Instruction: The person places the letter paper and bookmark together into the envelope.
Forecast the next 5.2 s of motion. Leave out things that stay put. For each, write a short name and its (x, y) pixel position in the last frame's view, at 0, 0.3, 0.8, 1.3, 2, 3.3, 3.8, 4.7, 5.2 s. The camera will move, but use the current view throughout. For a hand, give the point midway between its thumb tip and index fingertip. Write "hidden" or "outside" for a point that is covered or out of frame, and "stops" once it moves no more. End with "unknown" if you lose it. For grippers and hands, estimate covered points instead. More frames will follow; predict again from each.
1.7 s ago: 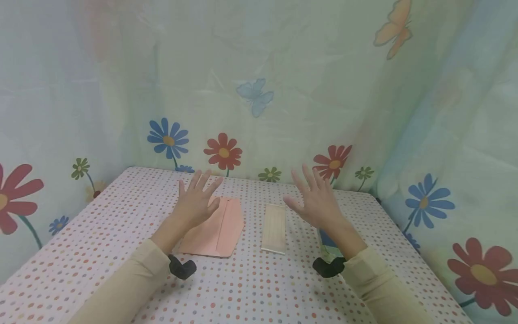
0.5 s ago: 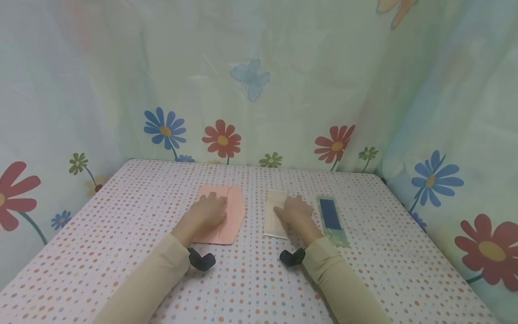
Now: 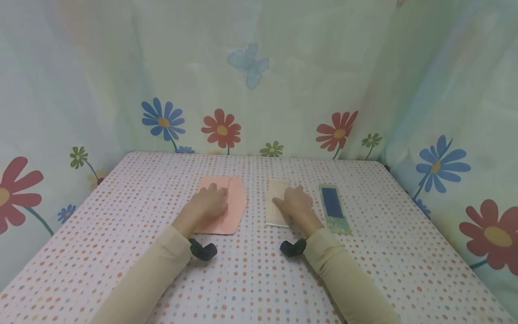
folded cream letter paper: (276, 203) (276, 203) (277, 202) (277, 200) (280, 199) (272, 186) (268, 188) (257, 193) (250, 197)
right hand: (293, 197) (293, 198) (293, 198) (296, 193) (300, 186) (296, 177) (291, 179) (281, 184) (275, 188)

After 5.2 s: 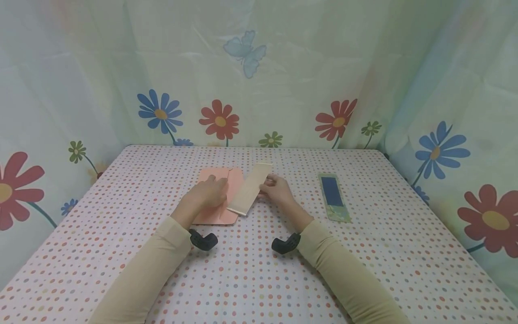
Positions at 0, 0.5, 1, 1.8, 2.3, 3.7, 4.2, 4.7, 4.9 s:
folded cream letter paper: (250, 189) (246, 192) (242, 195) (236, 196) (233, 197) stops
right hand: (275, 180) (273, 182) (268, 184) (260, 187) (256, 188) (253, 187) (251, 183) (254, 176) (254, 172)

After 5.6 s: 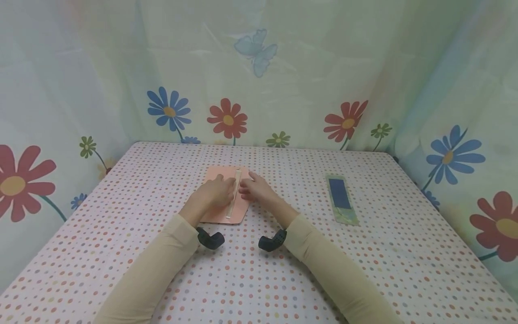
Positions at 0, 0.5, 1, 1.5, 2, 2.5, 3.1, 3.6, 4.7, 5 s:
right hand: (258, 175) (255, 187) (255, 181) (251, 172) (252, 171) (262, 172) (273, 171) (270, 181) (309, 179) (330, 179)

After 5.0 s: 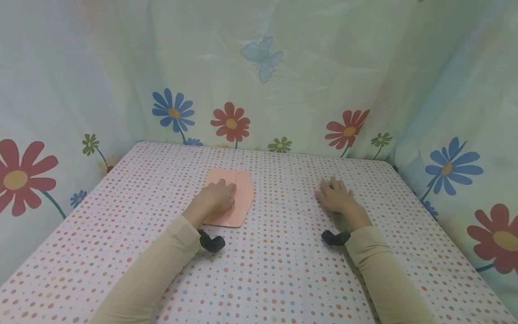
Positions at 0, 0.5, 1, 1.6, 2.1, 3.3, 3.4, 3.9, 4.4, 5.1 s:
green and blue bookmark: (339, 204) (338, 205) (338, 205) (337, 204) (332, 203) (310, 191) (309, 190) (307, 182) (305, 175) (295, 172)
right hand: (331, 185) (343, 186) (348, 189) (353, 188) (348, 185) (337, 176) (336, 176) (338, 173) (334, 164) (325, 164)

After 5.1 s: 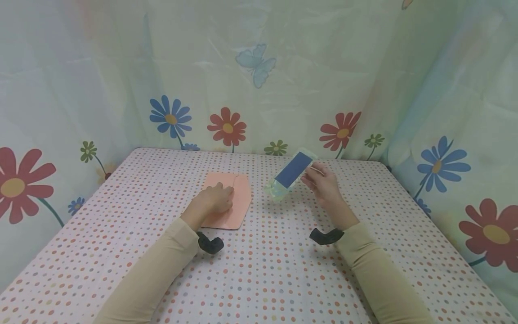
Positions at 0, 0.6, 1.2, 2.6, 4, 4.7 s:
green and blue bookmark: (291, 174) (284, 178) (274, 185) (266, 193) (258, 198) (253, 201)
right hand: (320, 165) (314, 168) (305, 173) (296, 178) (289, 177) (283, 183)

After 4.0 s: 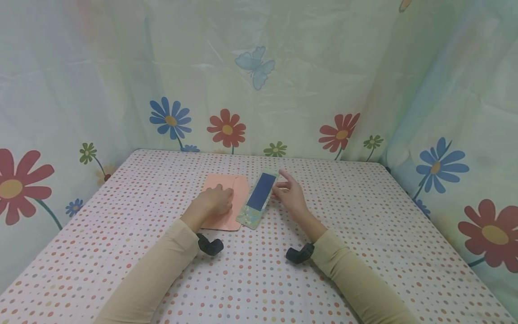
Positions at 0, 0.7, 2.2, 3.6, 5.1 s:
green and blue bookmark: (257, 199) (253, 202) (243, 205) (238, 203) (238, 201)
right hand: (288, 178) (283, 184) (258, 215) (252, 218) (247, 215)

